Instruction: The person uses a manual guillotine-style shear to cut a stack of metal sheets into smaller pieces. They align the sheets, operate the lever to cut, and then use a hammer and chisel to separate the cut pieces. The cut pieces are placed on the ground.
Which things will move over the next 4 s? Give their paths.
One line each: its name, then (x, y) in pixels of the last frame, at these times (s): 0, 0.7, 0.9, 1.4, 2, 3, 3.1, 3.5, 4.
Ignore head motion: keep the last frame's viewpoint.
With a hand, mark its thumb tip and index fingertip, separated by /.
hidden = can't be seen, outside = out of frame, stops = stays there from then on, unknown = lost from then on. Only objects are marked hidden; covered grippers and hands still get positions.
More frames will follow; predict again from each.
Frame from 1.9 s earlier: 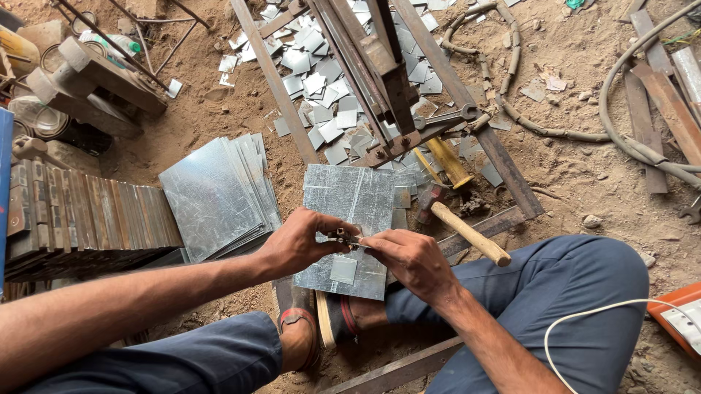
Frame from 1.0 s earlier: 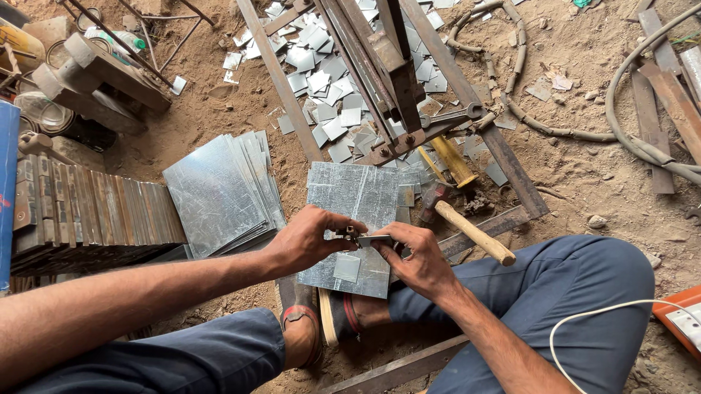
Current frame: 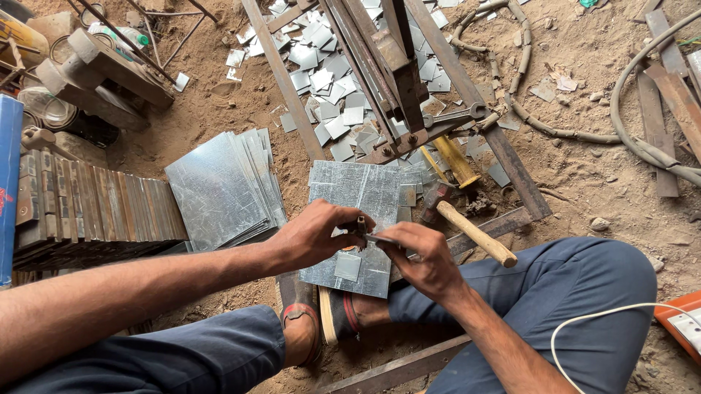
metal gauge rod with wing-nut clamps: (357, 228) (357, 225) (341, 240) (331, 225) (389, 201) (368, 204) (366, 206) (361, 210) (359, 208)
small square metal piece: (380, 239) (386, 228) (392, 231) (424, 246) (436, 234) hidden hidden hidden (404, 254)
left hand: (364, 243)/(374, 228) (370, 236)/(381, 211) (350, 255)/(372, 229) (327, 220)/(341, 198) (352, 219)/(363, 194) (325, 207)/(342, 197) (322, 209)/(339, 201) (323, 216)/(340, 206) (318, 204)/(325, 201)
right hand: (380, 248)/(375, 235) (396, 243)/(382, 226) (392, 239)/(387, 227) (434, 230)/(406, 224) (455, 224)/(426, 220) (425, 234)/(401, 243) (420, 237)/(398, 245) (405, 241)/(382, 235) (408, 240)/(382, 244)

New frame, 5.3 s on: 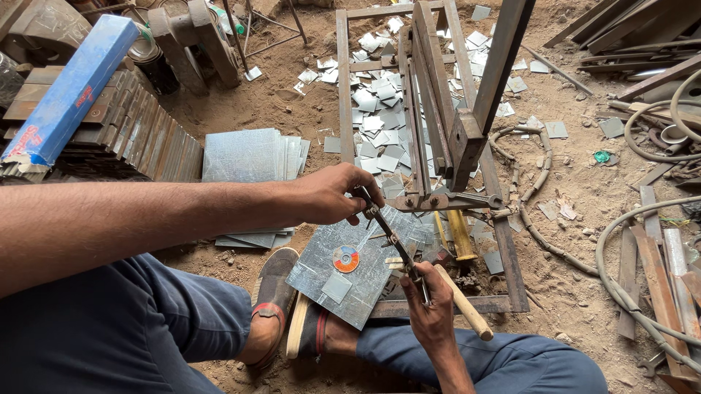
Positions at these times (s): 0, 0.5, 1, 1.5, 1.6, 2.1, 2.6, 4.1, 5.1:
left hand: (365, 207)/(379, 209) (364, 207)/(379, 208) (377, 220)/(365, 221) (383, 238)/(379, 216) (380, 240)/(374, 215) (371, 240)/(358, 218) (373, 232)/(356, 228) (362, 246)/(360, 230) (361, 226)/(350, 223)
right hand: (404, 281)/(402, 276) (404, 277)/(404, 277) (410, 286)/(400, 283) (439, 273)/(414, 275) (438, 272)/(412, 275) (437, 275)/(410, 279) (409, 282)/(408, 277) (427, 283)/(406, 286) (463, 276)/(407, 282)

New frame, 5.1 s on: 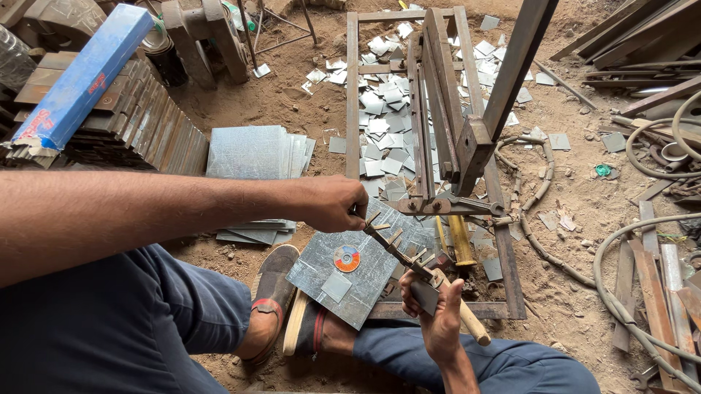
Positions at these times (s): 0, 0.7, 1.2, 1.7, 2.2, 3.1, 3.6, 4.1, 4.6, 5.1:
metal gauge rod with wing-nut clamps: (394, 251) (382, 258) (395, 257) (405, 257) (384, 246) (367, 267) (368, 270) (378, 248) (395, 281) (377, 287)
small square metal piece: (425, 295) (408, 296) (421, 291) (431, 294) (442, 298) (432, 333) (435, 330) (437, 311) (404, 316) (392, 319)
left hand: (362, 228)/(351, 225) (371, 236)/(343, 234) (378, 238)/(352, 238) (361, 256)/(356, 253) (331, 234)/(336, 232) (314, 242)/(326, 236) (309, 257)/(320, 250) (325, 235)/(336, 228) (359, 277)/(370, 269) (355, 285)/(367, 272)
right hand: (462, 283)/(406, 286) (423, 272)/(385, 277) (434, 272)/(406, 280) (456, 278)/(432, 272) (416, 289)/(434, 267) (398, 325)/(432, 305) (402, 331)/(437, 296) (400, 302)/(435, 283) (378, 310)/(399, 297) (364, 318)/(386, 289)

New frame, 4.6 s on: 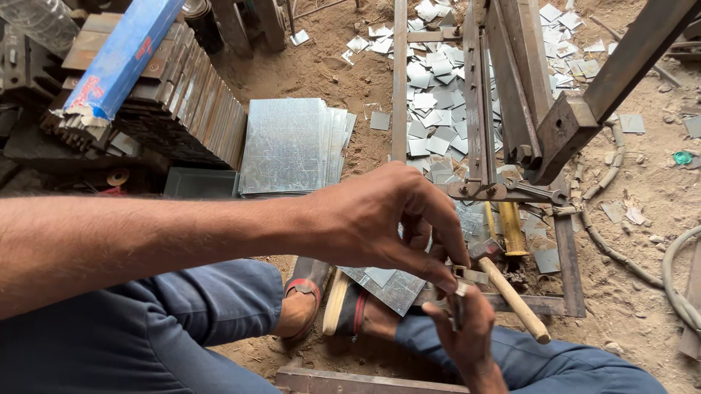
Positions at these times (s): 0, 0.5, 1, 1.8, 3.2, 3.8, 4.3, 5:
metal gauge rod with wing-nut clamps: (458, 279) (440, 286) (436, 275) (431, 249) (429, 259) (429, 260) (425, 265) (427, 269)
left hand: (442, 283)/(453, 274) (442, 294)/(452, 278) (456, 275)/(443, 262) (441, 212)/(430, 210) (411, 269)/(412, 249) (407, 286)/(400, 267) (393, 284)/(396, 270) (401, 279)/(396, 263)
right hand: (425, 304)/(448, 291) (412, 311)/(435, 283) (436, 312)/(428, 292) (435, 276)/(438, 272) (430, 267)/(417, 278) (434, 270)/(423, 276) (440, 274)/(424, 279) (440, 277)/(428, 286)

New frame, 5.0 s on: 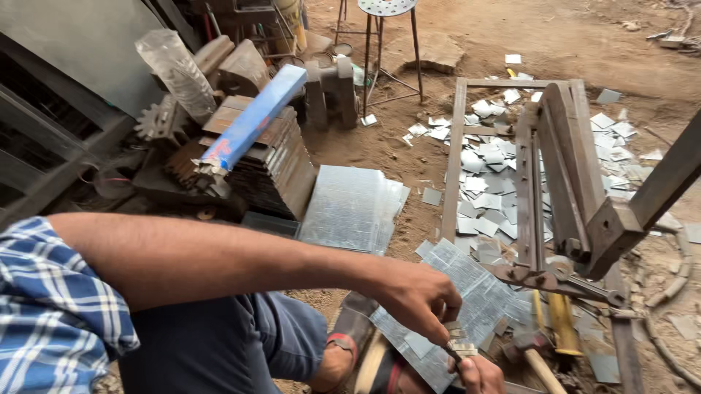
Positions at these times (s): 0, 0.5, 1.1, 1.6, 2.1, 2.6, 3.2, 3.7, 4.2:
metal gauge rod with wing-nut clamps: (458, 341) (461, 334) (464, 330) (432, 328) (480, 303) (461, 299) (458, 296) (457, 290) (461, 264)
hammer with wooden handle: (541, 368) (541, 368) (541, 368) (541, 368) (531, 370) (550, 372) (516, 334) (529, 330) (545, 339)
small square metal piece: hidden (475, 385) hidden hidden outside stops
left hand: (437, 343)/(432, 327) (440, 322)/(458, 321) (446, 320)/(425, 313) (404, 311)/(387, 313) (464, 292)/(447, 296) (445, 294)/(437, 289) (443, 297)/(441, 286) (441, 294)/(440, 286) (434, 264)/(431, 261)
right hand: (469, 355)/(455, 363) (488, 355)/(462, 362) (487, 355)/(470, 349) (625, 368)/(644, 356) (533, 378)/(544, 378) (546, 392)/(555, 370) (512, 377)/(523, 344) (526, 371)/(543, 344) (537, 376)/(555, 351)

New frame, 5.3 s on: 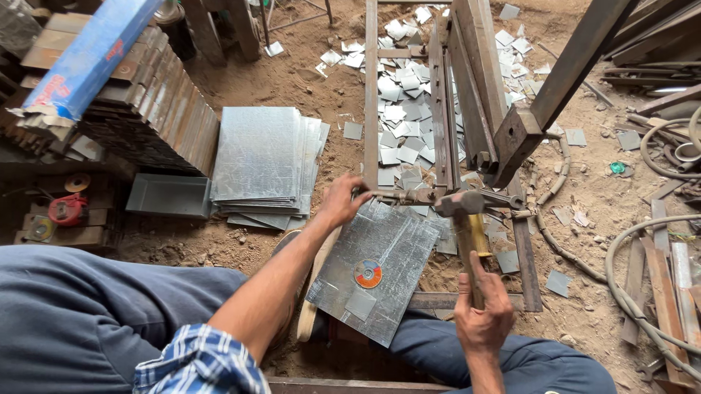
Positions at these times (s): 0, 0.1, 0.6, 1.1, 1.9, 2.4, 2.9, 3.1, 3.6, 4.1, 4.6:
metal gauge rod with wing-nut clamps: (396, 196) (400, 188) (393, 183) (390, 182) (386, 175) (381, 180) (382, 175) (375, 173) (371, 173) (371, 170) (371, 176)
hammer with wooden handle: (467, 243) (459, 237) (438, 214) (426, 208) (441, 196) (423, 190) (417, 194) (431, 203) (404, 181) (395, 170) (394, 172)
left hand: (372, 198)/(366, 197) (380, 188)/(376, 183) (376, 182)/(378, 176) (376, 184)/(376, 179) (370, 181)/(370, 177) (368, 184)/(367, 179) (367, 180)/(365, 176) (359, 173)/(352, 175) (354, 175)/(348, 179) stops
right hand: (464, 275)/(475, 254) (457, 273)/(467, 252) (436, 247)/(445, 223) (426, 239)/(431, 214) (432, 226)/(444, 205) (423, 219)/(430, 195) (418, 224)/(420, 202) (430, 234)/(437, 211) (404, 212)/(410, 191) (390, 202)/(395, 179) (394, 196)/(403, 178)

